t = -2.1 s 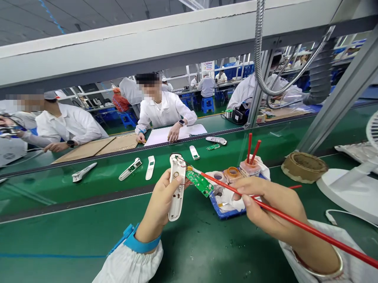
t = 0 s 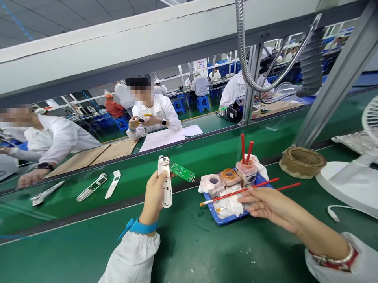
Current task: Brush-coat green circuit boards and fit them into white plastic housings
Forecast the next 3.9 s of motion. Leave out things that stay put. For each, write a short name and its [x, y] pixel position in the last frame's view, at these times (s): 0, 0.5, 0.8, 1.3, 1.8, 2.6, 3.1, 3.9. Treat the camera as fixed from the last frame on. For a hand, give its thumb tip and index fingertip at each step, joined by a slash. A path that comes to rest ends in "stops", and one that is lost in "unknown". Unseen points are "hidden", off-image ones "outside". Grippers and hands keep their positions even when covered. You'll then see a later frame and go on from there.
red-handled paintbrush: [240, 192] [254, 190] stops
white plastic housing: [165, 182] [179, 186] [160, 179] [180, 181] [181, 176] [191, 179] [192, 191] [193, 202]
green circuit board: [183, 172] [209, 194] [193, 183] [211, 211] [200, 198] [208, 193] [207, 193] [199, 189]
left hand: [167, 170]/[169, 171] [179, 181]/[183, 177] [162, 176]/[167, 173] [176, 189]/[183, 187] [177, 188]/[191, 171] [190, 185]/[200, 178] [198, 197]/[202, 176] [191, 189]/[201, 178]
right hand: [245, 189]/[243, 196] [210, 191]/[199, 194] [219, 237]/[195, 224] [216, 208]/[192, 203] [198, 213]/[193, 202] [199, 186]/[199, 194] [198, 187]/[202, 193] [195, 192]/[194, 175]

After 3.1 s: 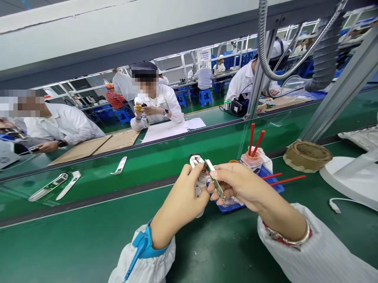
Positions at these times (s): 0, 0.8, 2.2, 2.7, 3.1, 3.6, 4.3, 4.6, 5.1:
white plastic housing: [198, 179] [199, 189] [195, 191] [201, 186] [204, 186] [208, 185] [201, 183] stops
green circuit board: [215, 180] [206, 177] [204, 182] [206, 178] [209, 177] [211, 176] [209, 184] [209, 187] [211, 187]
left hand: [205, 185]/[208, 165] [198, 177]/[207, 167] [199, 174]/[206, 174] [201, 178]/[209, 166] [204, 179]/[210, 162] [197, 172]/[185, 152] [198, 170]/[206, 164] [199, 173]/[209, 168] [201, 175]/[212, 168]
right hand: [206, 175]/[209, 180] [202, 179]/[201, 163] [201, 178]/[198, 160] [207, 177]/[199, 160] [210, 177]/[202, 160] [215, 174]/[203, 159] [215, 182]/[198, 169] [215, 184]/[201, 171] [219, 186]/[199, 167]

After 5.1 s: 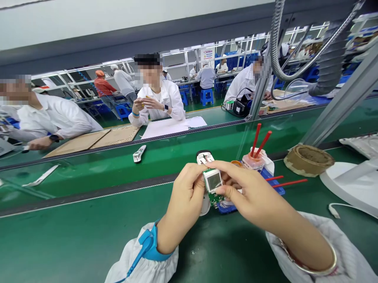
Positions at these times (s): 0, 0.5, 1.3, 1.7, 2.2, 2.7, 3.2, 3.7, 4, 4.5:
white plastic housing: [204, 184] [206, 186] [208, 189] [208, 186] [206, 185] [198, 180] [186, 166] [185, 152] [184, 148] [176, 149]
green circuit board: [214, 187] [216, 189] [213, 181] [212, 181] [205, 176] [195, 172] [184, 161] [180, 153] [178, 150] [176, 146]
left hand: [205, 174]/[216, 168] [206, 174]/[217, 170] [196, 168]/[190, 151] [203, 170]/[199, 151] [209, 171]/[197, 153] [198, 163]/[186, 150] [186, 150]/[180, 146] unknown
right hand: [223, 186]/[203, 166] [221, 189]/[208, 169] [220, 181]/[206, 159] [217, 180]/[206, 156] [216, 177]/[203, 158] [194, 178]/[195, 188] [201, 195]/[196, 182] [254, 188]/[244, 186] [253, 187]/[246, 186] [255, 189]/[253, 184]

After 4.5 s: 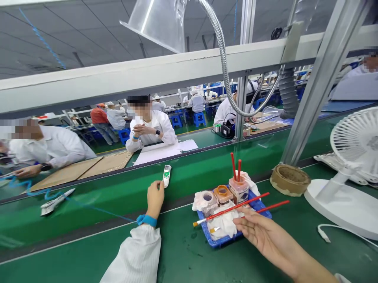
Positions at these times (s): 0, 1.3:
red-handled paintbrush: [232, 208] [243, 229]
left hand: [164, 180]/[163, 183] [178, 209]/[176, 224]
right hand: [241, 216]/[240, 210] [241, 220]/[239, 225]

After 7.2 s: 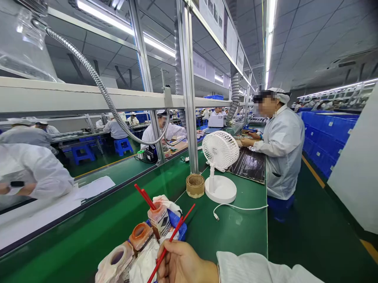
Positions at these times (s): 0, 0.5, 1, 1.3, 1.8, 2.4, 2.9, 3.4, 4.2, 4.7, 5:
red-handled paintbrush: [171, 238] [171, 239] [156, 273] outside [159, 277] [161, 274] [179, 218] [153, 258] [175, 224] [184, 207] [190, 196]
white plastic housing: hidden hidden [172, 170] [172, 170] [172, 170] [172, 170] [172, 170] [172, 170] [172, 170] [146, 182] [128, 197]
right hand: [167, 240]/[158, 257] [168, 240]/[160, 255] [166, 241]/[163, 256] [166, 245]/[164, 256] [165, 247]/[165, 258] [165, 249]/[164, 258] [169, 223]/[166, 228] [131, 265]/[132, 276] [158, 233]/[152, 244] unknown

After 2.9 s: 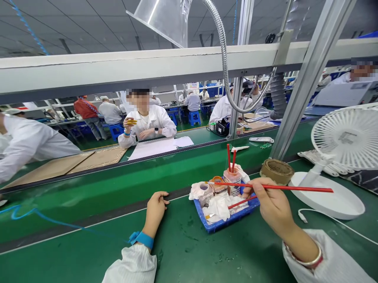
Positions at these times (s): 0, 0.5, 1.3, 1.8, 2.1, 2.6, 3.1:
red-handled paintbrush: [269, 186] [243, 199] [280, 186] [300, 176] [315, 169] [341, 156] [354, 197]
white plastic housing: [240, 149] [240, 149] [240, 149] [228, 142] [225, 145] [206, 171] hidden
green circuit board: hidden hidden hidden hidden hidden [173, 169] [212, 238]
left hand: [163, 196]/[168, 194] [164, 192]/[166, 196] [170, 181]/[170, 181] [218, 152]/[218, 154] unknown
right hand: [255, 184]/[249, 187] [226, 192]/[224, 199] [256, 184]/[250, 188] unknown

